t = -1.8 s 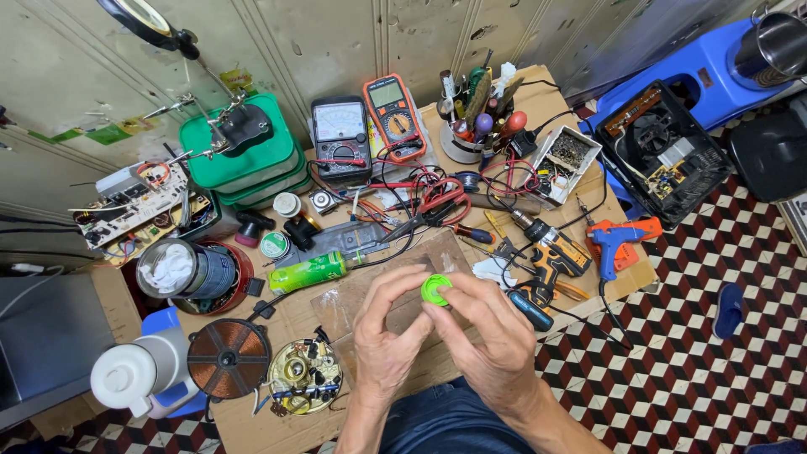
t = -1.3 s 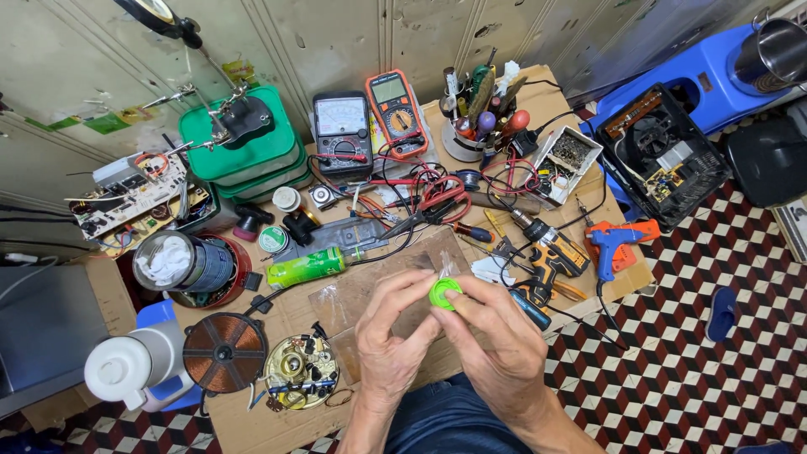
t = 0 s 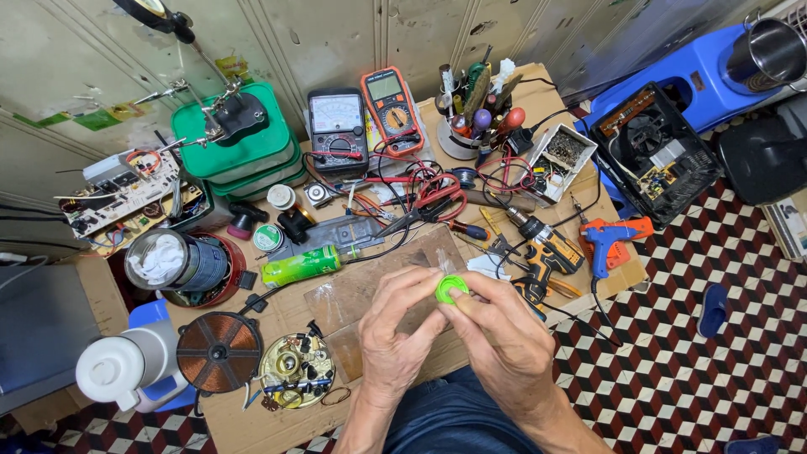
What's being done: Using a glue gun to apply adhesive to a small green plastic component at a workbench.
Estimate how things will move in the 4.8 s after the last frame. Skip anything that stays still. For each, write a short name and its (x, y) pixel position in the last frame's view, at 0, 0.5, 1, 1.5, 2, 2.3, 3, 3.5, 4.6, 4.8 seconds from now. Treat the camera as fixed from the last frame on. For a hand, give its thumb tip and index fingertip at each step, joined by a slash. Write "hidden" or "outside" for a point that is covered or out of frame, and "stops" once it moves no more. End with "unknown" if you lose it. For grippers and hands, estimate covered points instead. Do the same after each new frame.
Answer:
small green plastic cap: (451, 290) (455, 290) (456, 290) (455, 291) (453, 289) (449, 282) (459, 285) (465, 285) (474, 288) (473, 289)
left hand: (449, 312)/(437, 279) (451, 312)/(438, 279) (452, 312)/(442, 278) (451, 312)/(440, 280) (451, 311)/(440, 278) (448, 303)/(436, 271) (452, 306)/(442, 276) (460, 306)/(450, 276) (469, 309)/(459, 279) (469, 309)/(459, 279)
right hand: (443, 307)/(456, 289) (448, 309)/(457, 292) (451, 311)/(458, 293) (450, 312)/(457, 294) (449, 310)/(455, 291) (442, 304)/(462, 273) (455, 305)/(461, 288) (460, 306)/(466, 289) (471, 309)/(474, 292) (470, 309)/(473, 293)

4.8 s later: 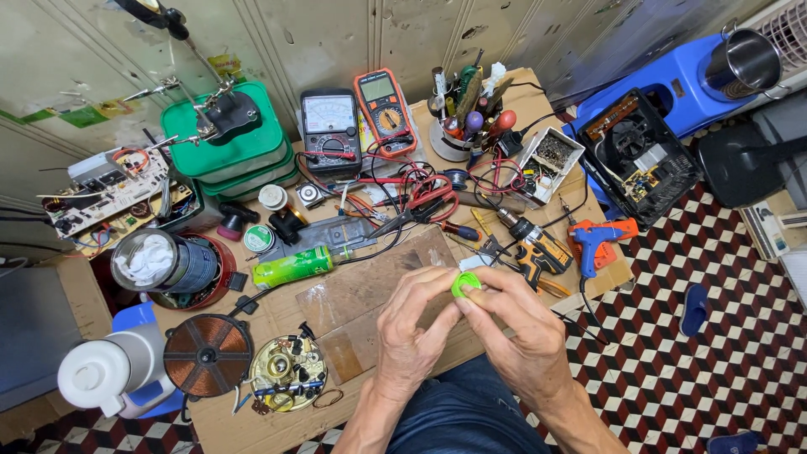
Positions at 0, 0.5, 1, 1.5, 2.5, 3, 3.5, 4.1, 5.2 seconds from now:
small green plastic cap: (465, 285) (484, 267) (494, 258) (487, 264) (480, 274) (482, 241) (431, 248) (359, 292) (366, 294)
blue hot glue gun: (594, 238) (594, 238) (594, 238) (594, 238) (594, 238) (586, 232) (655, 189) (469, 268) (422, 273)
left hand: (461, 306)/(451, 275) (479, 293)/(465, 257) (434, 278)/(433, 267) (406, 268)/(407, 255) (481, 289)/(480, 269) (465, 248)/(485, 241) (415, 261)/(433, 248) (348, 306)/(363, 288) (351, 304)/(371, 292)
right hand: (462, 306)/(465, 289) (494, 285)/(489, 273) (507, 267)/(505, 238) (503, 263)/(489, 250) (512, 267)/(488, 266) (558, 254)/(588, 244) (660, 227)/(648, 219) (472, 293)/(452, 275) (426, 288)/(435, 301)

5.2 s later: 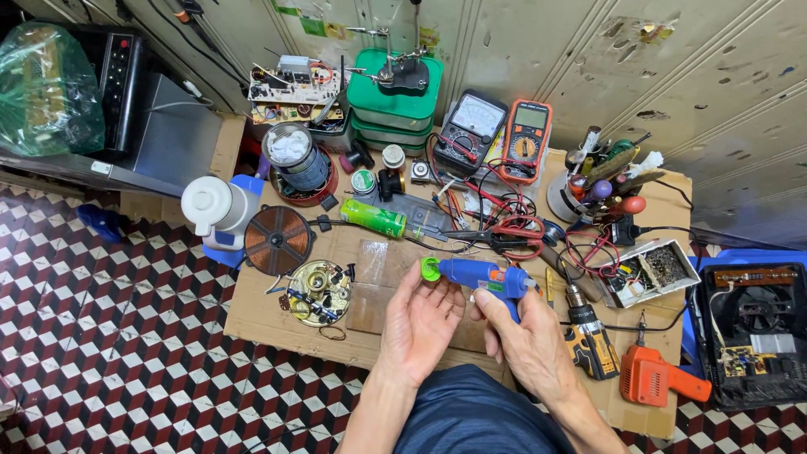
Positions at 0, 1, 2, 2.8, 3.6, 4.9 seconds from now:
right hand: (482, 295)/(480, 313) (483, 295)/(486, 311) (479, 299)/(483, 311) (478, 308)/(480, 301) (474, 314)/(479, 291) (483, 306)/(485, 325)

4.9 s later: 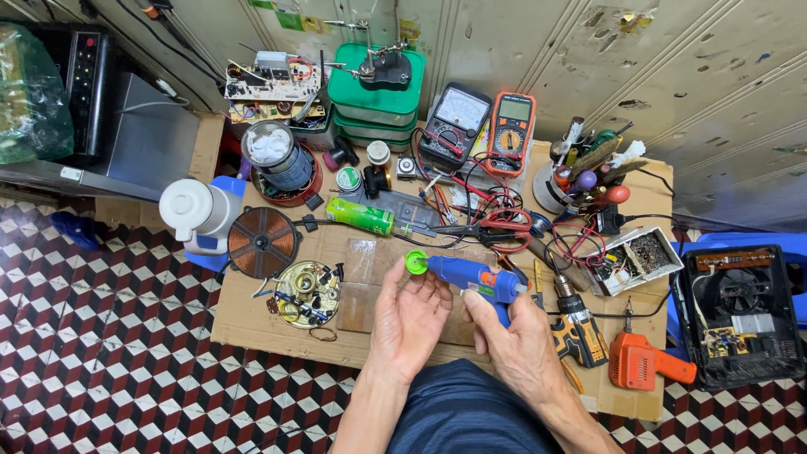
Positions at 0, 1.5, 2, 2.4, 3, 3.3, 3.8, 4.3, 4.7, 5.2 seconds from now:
right hand: (472, 298)/(475, 317) (468, 304)/(476, 307) (468, 301)/(476, 304) (468, 305)/(474, 309) (469, 302)/(472, 308) (470, 300)/(475, 311) (471, 302)/(478, 323) (467, 310)/(474, 293) (466, 308)/(474, 296) (465, 309)/(470, 290)

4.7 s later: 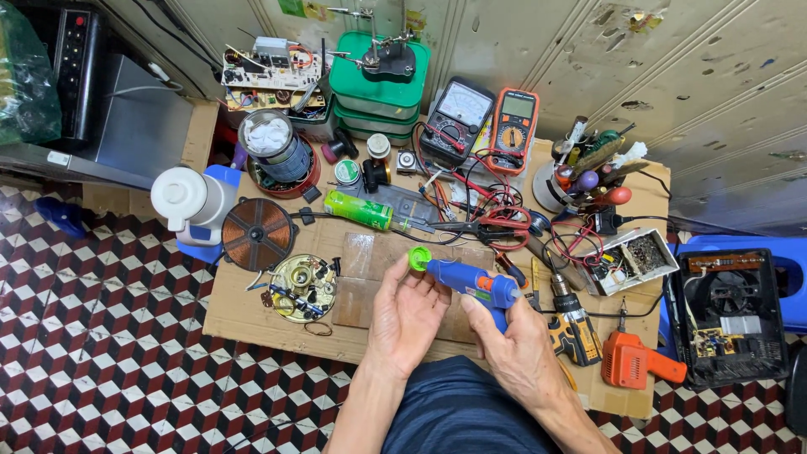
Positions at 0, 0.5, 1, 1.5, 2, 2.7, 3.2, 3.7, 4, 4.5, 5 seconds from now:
right hand: (468, 305)/(475, 293) (467, 306)/(472, 287) (469, 302)/(475, 311) (469, 300)/(479, 308) (469, 305)/(478, 307) (468, 300)/(478, 296) (467, 304)/(478, 292) (466, 303)/(474, 288) (465, 306)/(475, 282) stops

